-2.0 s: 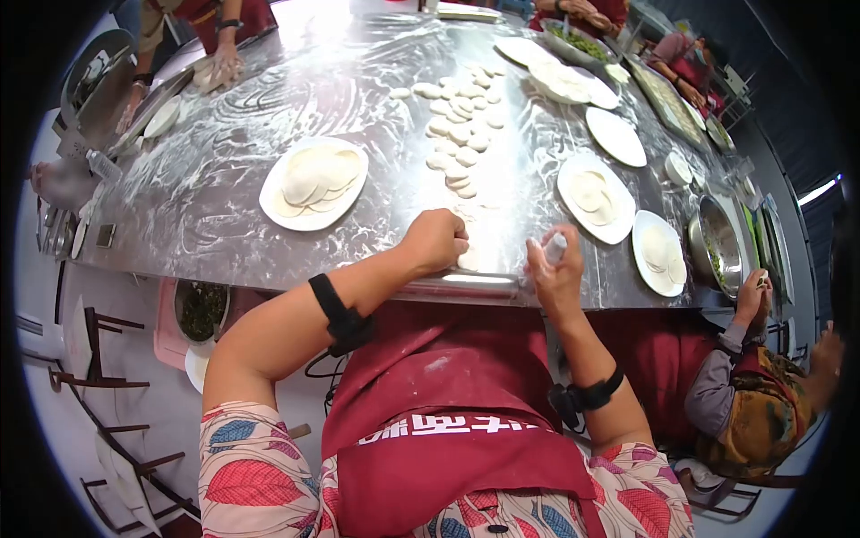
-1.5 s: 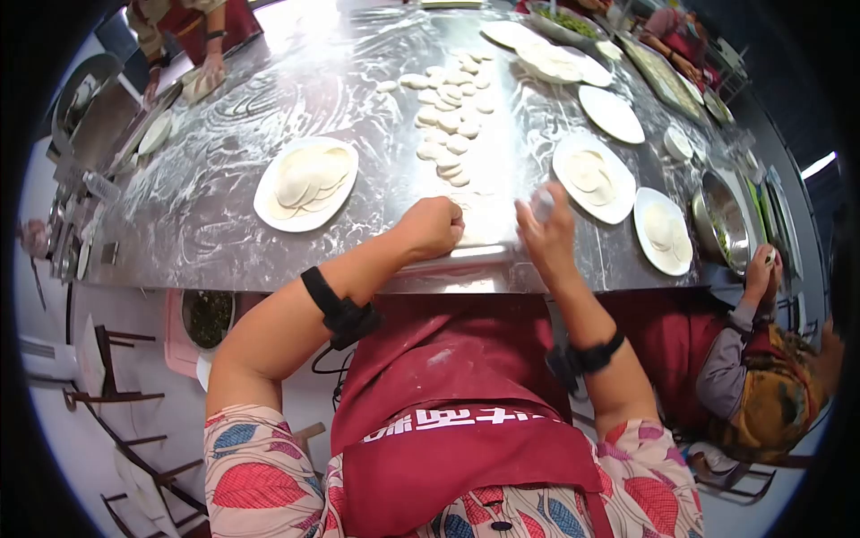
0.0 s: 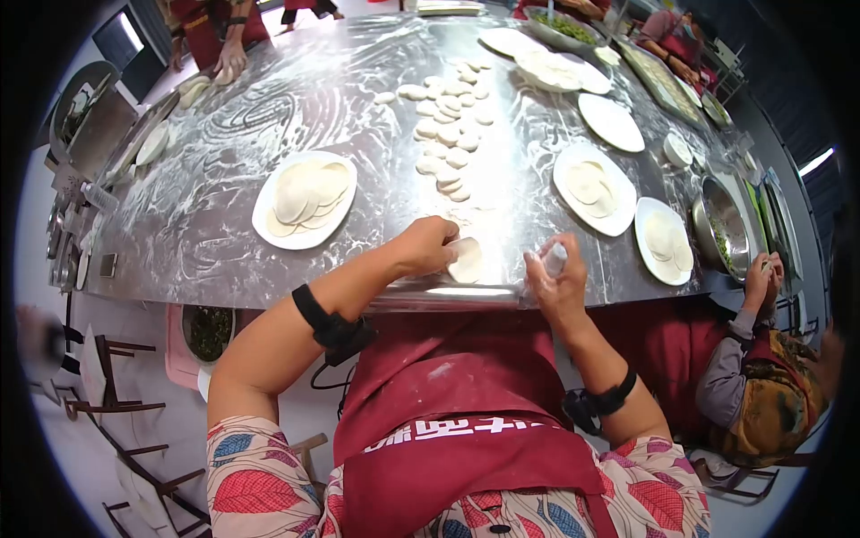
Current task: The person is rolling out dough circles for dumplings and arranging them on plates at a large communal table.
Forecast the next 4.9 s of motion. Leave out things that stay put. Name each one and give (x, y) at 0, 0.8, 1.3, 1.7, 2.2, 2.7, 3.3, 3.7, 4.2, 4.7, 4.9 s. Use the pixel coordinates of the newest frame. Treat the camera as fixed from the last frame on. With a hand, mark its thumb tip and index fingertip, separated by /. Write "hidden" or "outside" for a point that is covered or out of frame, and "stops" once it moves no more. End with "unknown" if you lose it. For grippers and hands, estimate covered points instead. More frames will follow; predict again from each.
steel dough roller with handle: (464, 295) (465, 285) (463, 295) (475, 270) (490, 290) (471, 298) (463, 295) (462, 289) (462, 276) (465, 259) (465, 296)
round dough piece: (465, 260) (470, 256) (466, 263) (457, 252) (598, 194) stops
round dough piece: hidden hidden hidden hidden hidden (454, 225) (457, 260) (461, 259) (464, 258) (473, 240) (466, 266)
left hand: (454, 253)/(451, 247) (462, 248)/(460, 240) (459, 247)/(459, 244) (458, 246)/(452, 244) (532, 170)/(532, 149) (456, 212)/(462, 204) (458, 253)/(458, 246) (452, 250)/(453, 247) (459, 254)/(457, 249) (466, 247)/(462, 241) (451, 257)/(451, 255)
right hand: (527, 257)/(544, 246) (525, 240)/(543, 229) (526, 254)/(546, 244) (523, 221)/(545, 208) (533, 266)/(554, 246) (532, 256)/(549, 247) (528, 259)/(544, 255) (524, 240)/(540, 234) (521, 224)/(537, 217) (512, 201)/(528, 193) (527, 254)/(544, 247)

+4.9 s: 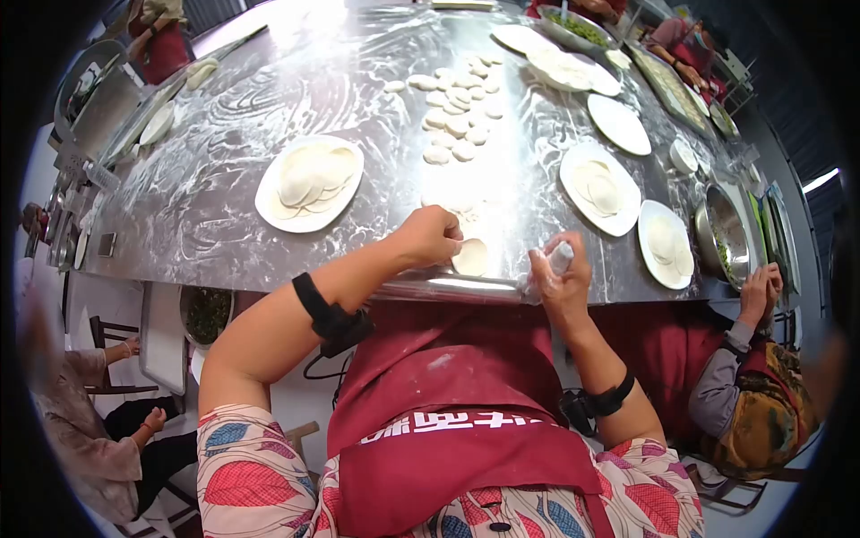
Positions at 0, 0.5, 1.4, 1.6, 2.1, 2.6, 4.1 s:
steel dough roller with handle: (468, 286) (467, 279) (467, 279) (467, 257) (469, 255) (497, 280) (468, 260)
round dough piece: (469, 257) (471, 252) (474, 252) (476, 237) (466, 235) (619, 208) (619, 208)
left hand: (455, 247)/(455, 246) (458, 252)/(456, 251) (467, 247)/(463, 242) (475, 235)/(470, 233) (468, 235)/(460, 234) (614, 176)/(601, 169) (469, 238)/(469, 233)
right hand: (532, 248)/(549, 242) (533, 238)/(550, 230) (531, 235)/(548, 232) (522, 203)/(540, 196) (523, 198)/(544, 187) (540, 259)/(560, 245) (525, 211)/(541, 206)

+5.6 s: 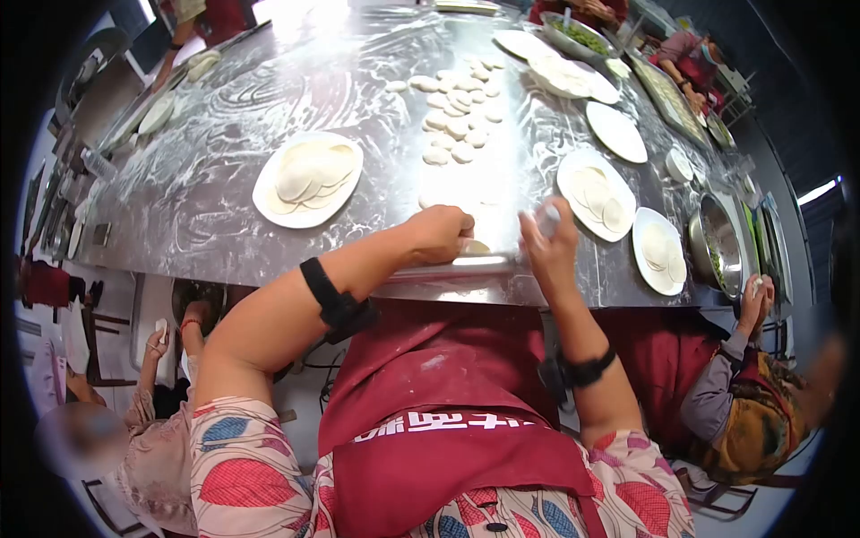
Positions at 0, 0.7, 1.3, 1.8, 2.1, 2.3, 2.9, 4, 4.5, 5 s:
steel dough roller with handle: (468, 264) (465, 286) (466, 271) (460, 259) (460, 277) (473, 287) (477, 286) (464, 259) (468, 270) (466, 279)
round dough piece: (472, 247) (470, 253) (475, 250) (471, 242) (476, 257) (479, 249) (595, 207) stops
round dough piece: (429, 202) (429, 202) (429, 202) (429, 202) (429, 202) (429, 202) (437, 202) (469, 241) (469, 249) (468, 255)
left hand: (467, 245)/(462, 241) (461, 248)/(457, 244) (472, 248)/(470, 244) (464, 236)/(466, 231) (471, 247)/(465, 239) (499, 233)/(499, 229) (436, 207)/(447, 191) (468, 241)/(468, 234) stops
right hand: (524, 215)/(541, 212) (528, 245)/(546, 242) (527, 225)/(545, 220) (519, 204)/(537, 198) (524, 237)/(544, 229) (532, 264)/(552, 256) (532, 259)/(551, 243) (520, 213)/(537, 207) (527, 223)/(544, 219) (527, 237)/(545, 233)

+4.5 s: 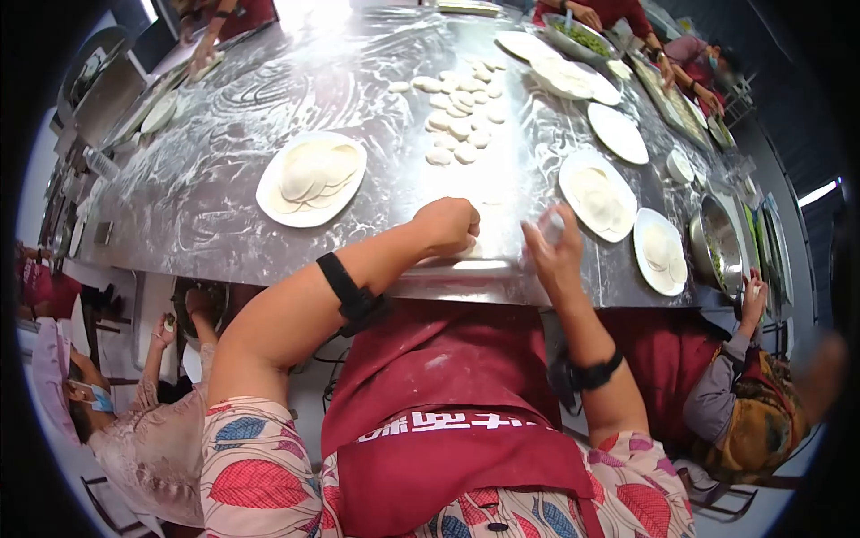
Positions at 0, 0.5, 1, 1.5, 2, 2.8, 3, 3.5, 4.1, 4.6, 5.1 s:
steel dough roller with handle: (470, 269) (469, 278) (466, 285) (465, 287) (465, 273) (466, 285) (465, 250) (491, 278) (485, 279) (461, 286) (461, 270)
round dough piece: (472, 249) (471, 255) (469, 257) (472, 254) (478, 254) (476, 257) (471, 234) (543, 217) (606, 191) stops
round dough piece: hidden hidden hidden hidden hidden hidden hidden hidden hidden (516, 199) (466, 247)
left hand: (469, 239)/(469, 234) (468, 240)/(469, 234) (460, 241)/(457, 234) (459, 244)/(460, 241) (469, 250)/(460, 247) (466, 241)/(466, 236) (469, 228)/(464, 228) (572, 192)/(566, 194) (510, 172)/(520, 169) (517, 199)/(519, 184) (464, 242)/(465, 235)
right hand: (529, 223)/(546, 219) (530, 237)/(547, 233) (532, 254)/(550, 251) (529, 257)/(547, 252) (528, 232)/(547, 228) (528, 250)/(549, 242) (513, 189)/(535, 183) (535, 264)/(555, 254) (530, 268)/(551, 250) (533, 260)/(551, 254) (529, 226)/(545, 224)

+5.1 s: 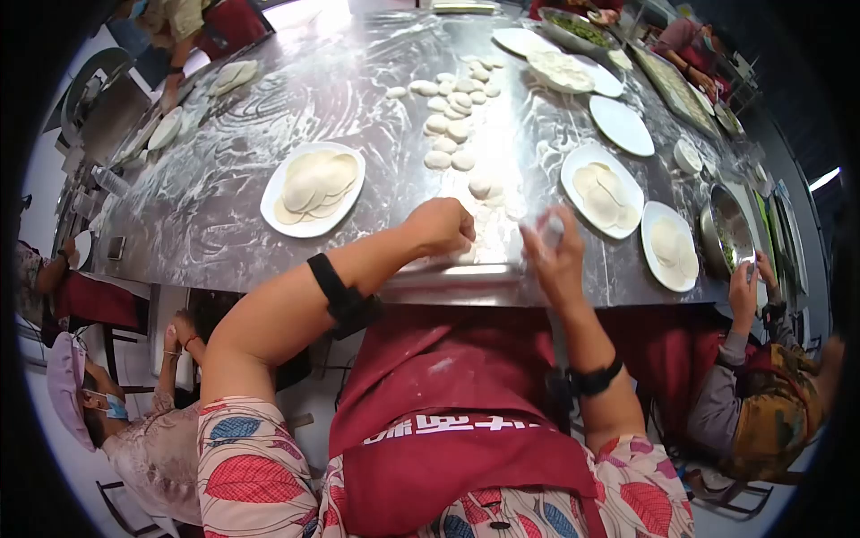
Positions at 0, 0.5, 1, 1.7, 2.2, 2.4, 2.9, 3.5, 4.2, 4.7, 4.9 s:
steel dough roller with handle: (460, 274) (462, 262) (463, 281) (462, 265) (465, 288) (463, 259) (461, 260) (462, 287) (482, 281) (475, 285) (472, 290)
round dough piece: (466, 250) (477, 248) (469, 260) (477, 249) (472, 258) (478, 239) (485, 242) (475, 259) (546, 208) (594, 171) (594, 171)
round dough piece: (480, 187) (480, 187) (480, 187) (480, 187) (480, 187) (480, 187) (480, 187) (480, 187) (479, 197) (478, 205) (478, 208)
round dough piece: hidden hidden hidden hidden hidden hidden hidden hidden (496, 153) (504, 174) (507, 182)
left hand: (464, 245)/(466, 238) (475, 243)/(474, 242) (461, 247)/(464, 239) (474, 246)/(472, 239) (463, 245)/(458, 240) (476, 237)/(468, 233) (486, 239)/(475, 235) (469, 243)/(469, 241) (561, 190)/(563, 187) (483, 188)/(499, 180) (484, 188)/(490, 178)
right hand: (527, 227)/(543, 224) (519, 209)/(536, 204) (528, 239)/(544, 234) (522, 214)/(540, 207) (530, 251)/(549, 244) (518, 199)/(536, 192) (519, 204)/(539, 196) (527, 246)/(547, 239) (530, 269)/(553, 249) (533, 258)/(554, 245) (534, 265)/(555, 255)

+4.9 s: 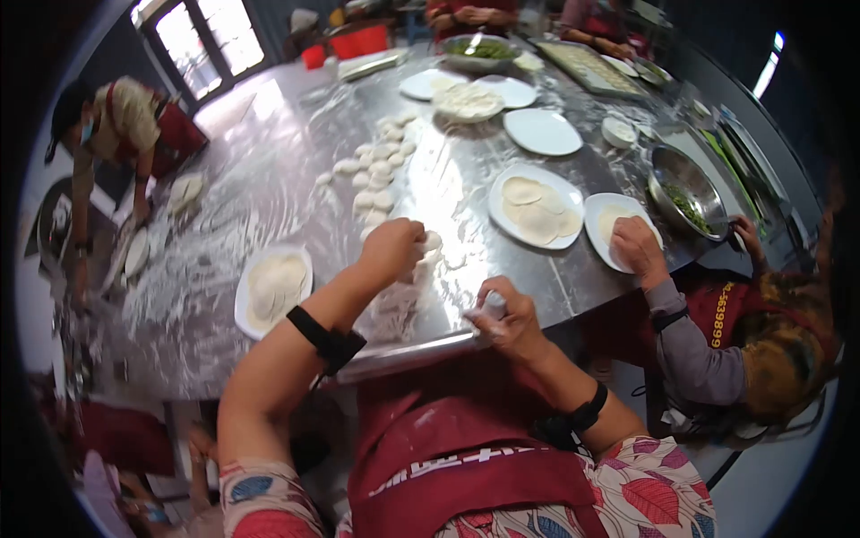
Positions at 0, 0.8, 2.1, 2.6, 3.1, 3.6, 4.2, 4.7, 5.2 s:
steel dough roller with handle: (417, 354) (412, 334) (409, 321) (412, 323) (412, 327) (426, 334) (418, 352) stops
round dough piece: (414, 272) (417, 314) (422, 300) (423, 297) (425, 298) (429, 302) (416, 317) (420, 322) (425, 325)
left hand: (414, 252)/(418, 240) (412, 312)/(412, 304) (414, 303)/(412, 299) (424, 302)/(415, 301) (418, 307)/(417, 296) (419, 311)/(417, 303) (409, 307)/(409, 299) (408, 309)/(409, 305) (417, 316)/(415, 317)
right hand: (468, 314)/(484, 299) (448, 271)/(464, 262) (440, 257)/(455, 240) (445, 258)/(458, 242) (453, 257)/(465, 242) (459, 276)/(472, 261) (464, 310)/(486, 292) (462, 309)/(485, 291) (465, 317)/(487, 295)

